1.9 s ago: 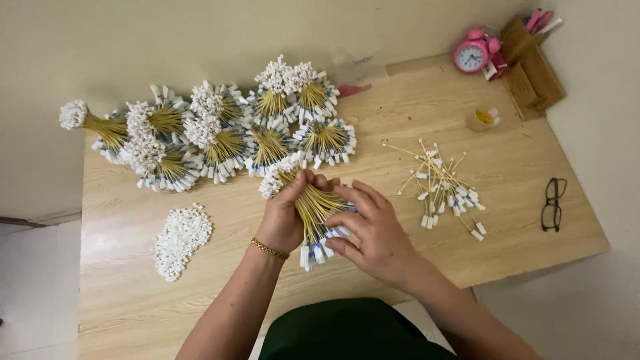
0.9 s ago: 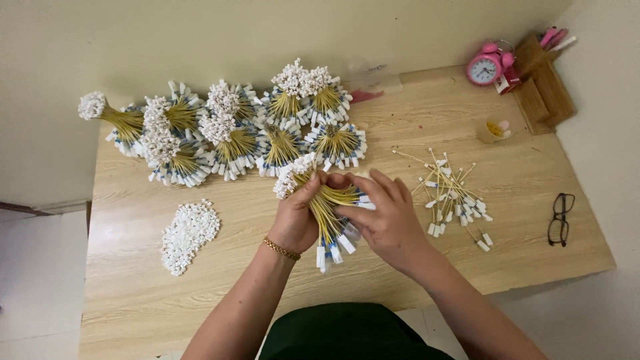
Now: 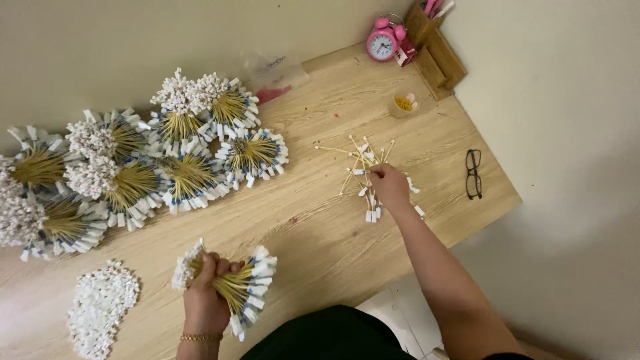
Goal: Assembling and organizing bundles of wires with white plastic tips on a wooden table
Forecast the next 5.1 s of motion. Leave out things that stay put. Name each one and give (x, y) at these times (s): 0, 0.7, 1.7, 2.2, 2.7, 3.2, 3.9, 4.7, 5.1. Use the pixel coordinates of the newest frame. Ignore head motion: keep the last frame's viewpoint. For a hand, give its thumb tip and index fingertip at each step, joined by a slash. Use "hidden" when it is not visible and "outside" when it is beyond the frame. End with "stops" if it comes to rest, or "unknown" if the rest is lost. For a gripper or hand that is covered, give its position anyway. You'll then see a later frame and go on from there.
large bundle of yellow wires with white tips: (226, 282) (230, 277) (225, 282) (213, 290) (224, 279) (224, 284) (246, 275) (229, 280) (233, 283)
small bunch of yellow wires with white tips: (376, 178) (403, 158) (405, 164) (389, 149) (363, 142) (380, 127) (330, 203) (346, 165) (359, 139)
left hand: (209, 254)/(214, 264) (216, 249)/(220, 258) (210, 255)/(216, 263) (198, 266)/(200, 272) (208, 255)/(214, 266) (209, 255)/(215, 263) (246, 240)/(239, 256) (222, 249)/(222, 263) (228, 251)/(228, 265)
right hand: (372, 175)/(370, 170) (392, 150)/(393, 158) (398, 154)/(396, 157) (386, 142)/(388, 152) (351, 145)/(360, 146) (368, 117)/(372, 131) (333, 208)/(329, 211) (342, 175)/(341, 168) (351, 142)/(351, 138)

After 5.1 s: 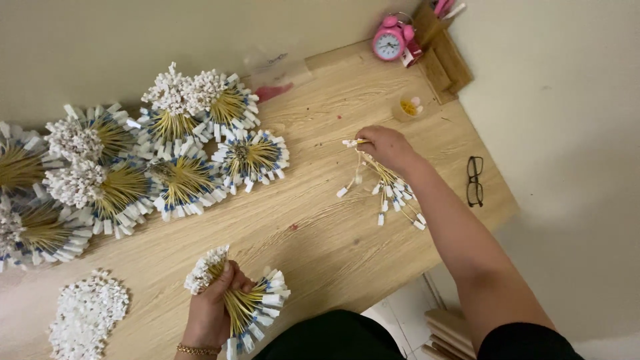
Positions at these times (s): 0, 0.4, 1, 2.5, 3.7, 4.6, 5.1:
large bundle of yellow wires with white tips: (237, 297) (232, 305) (231, 303) (273, 285) (260, 266) (257, 298) (262, 306)
small bunch of yellow wires with white tips: (368, 145) (386, 127) (363, 173) (314, 238) hidden hidden hidden
small bunch of yellow wires with white tips: hidden hidden hidden (389, 183) (389, 183) (376, 165) (402, 143)
left hand: (231, 263)/(231, 278) (224, 269)/(226, 280) (222, 270)/(223, 285) (281, 242)/(280, 254) (269, 246)/(271, 249) (255, 266)/(260, 269) (261, 270)/(264, 275)
right hand: (358, 147)/(358, 143) (374, 123)/(380, 134) (351, 175)/(356, 181) (305, 257)/(307, 260) (282, 261)/(281, 205) (369, 167)/(372, 165) (402, 141)/(394, 134)

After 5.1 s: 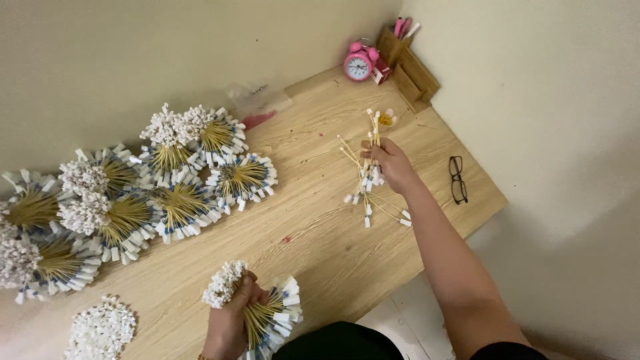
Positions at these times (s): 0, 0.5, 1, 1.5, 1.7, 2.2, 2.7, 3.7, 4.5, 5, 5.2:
large bundle of yellow wires with white tips: (253, 311) (219, 289) (239, 278) (252, 268) (256, 274) (261, 264) (240, 293) (237, 297) (242, 307) (249, 316) (247, 316)
small bunch of yellow wires with white tips: (375, 149) (352, 178) (310, 218) (281, 216) (262, 244) hidden hidden hidden hidden hidden hidden
small bunch of yellow wires with white tips: hidden (349, 206) (349, 206) (349, 206) (349, 206) (349, 206) (354, 175) (352, 165) (392, 112) (374, 189) (371, 188)
left hand: (251, 277)/(254, 282) (220, 252)/(219, 254) (241, 237)/(247, 241) (254, 242)/(264, 237) (265, 243)/(272, 234) (267, 252)/(271, 229) (234, 265)/(234, 274) (226, 273)/(230, 283) (234, 282)/(238, 283) (239, 290)/(241, 300) (237, 290)/(239, 301)
right hand: (373, 147)/(366, 142) (347, 179)/(350, 192) (302, 228)/(305, 228) (274, 218)/(268, 215) (251, 236)/(244, 234) (273, 240)/(258, 213) (316, 179)/(326, 170) (349, 168)/(351, 163) (395, 112)/(388, 112) (367, 192)/(372, 196) (366, 189)/(372, 194)

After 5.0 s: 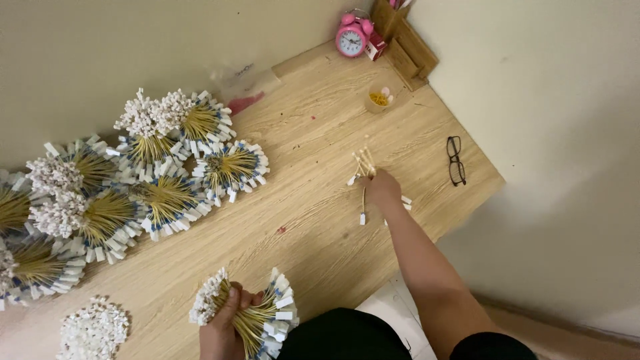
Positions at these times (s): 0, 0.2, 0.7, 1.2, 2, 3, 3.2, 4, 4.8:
large bundle of yellow wires with white tips: (246, 314) (243, 315) (243, 316) (237, 312) (249, 322) (234, 319) (234, 318) (229, 322) (228, 328)
small bunch of yellow wires with white tips: (371, 176) (367, 174) (369, 149) (362, 115) (368, 192) (349, 183) (344, 182) (343, 180) (358, 173)
left hand: (234, 288)/(236, 298) (231, 289)/(234, 300) (231, 287)/(235, 300) (226, 284)/(229, 295) (243, 292)/(244, 301) (224, 292)/(226, 299) (223, 293)/(226, 294) (221, 294)/(223, 297) (218, 299)/(222, 299)
right hand: (363, 178)/(368, 182) (362, 175)/(368, 180) (365, 147)/(372, 153) (358, 111)/(356, 111) (362, 194)/(368, 198) (342, 182)/(340, 179) (339, 176)/(336, 173) (340, 173)/(334, 169) (374, 154)/(368, 153)

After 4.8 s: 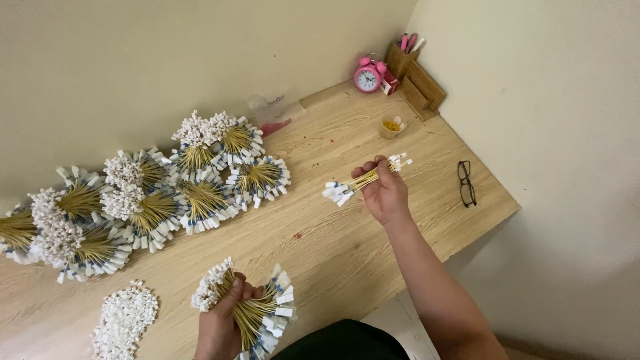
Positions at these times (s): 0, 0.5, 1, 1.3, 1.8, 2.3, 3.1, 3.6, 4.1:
large bundle of yellow wires with white tips: (245, 306) (243, 311) (247, 305) (240, 290) (265, 275) (257, 276) (268, 258) (278, 281) (283, 295)
small bunch of yellow wires with white tips: (367, 178) (362, 201) (365, 192) (348, 190) (319, 211) (302, 216) hidden hidden hidden
left hand: (240, 279)/(243, 280) (240, 284)/(241, 288) (243, 277)/(246, 277) (243, 258)/(243, 261) (280, 240)/(286, 252) (270, 243)/(273, 257) (286, 237)/(277, 222) (273, 245)/(286, 238) (281, 256)/(291, 255)
right hand: (381, 162)/(377, 161) (361, 192)/(355, 193) (373, 169)/(367, 168) (337, 184)/(329, 189) (312, 216)/(301, 210) (299, 220)/(287, 218) (283, 231)/(271, 196) (283, 214)/(259, 176) (277, 222)/(258, 193)

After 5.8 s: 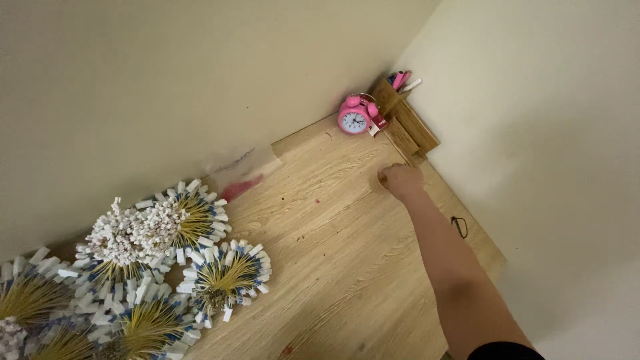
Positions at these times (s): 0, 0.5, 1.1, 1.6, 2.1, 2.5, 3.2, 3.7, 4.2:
yellow rubber band: hidden hidden (334, 320) outside outside outside outside outside outside
right hand: (382, 180)/(383, 179) (392, 174)/(391, 171) (345, 321)/(345, 324) outside outside outside outside outside outside

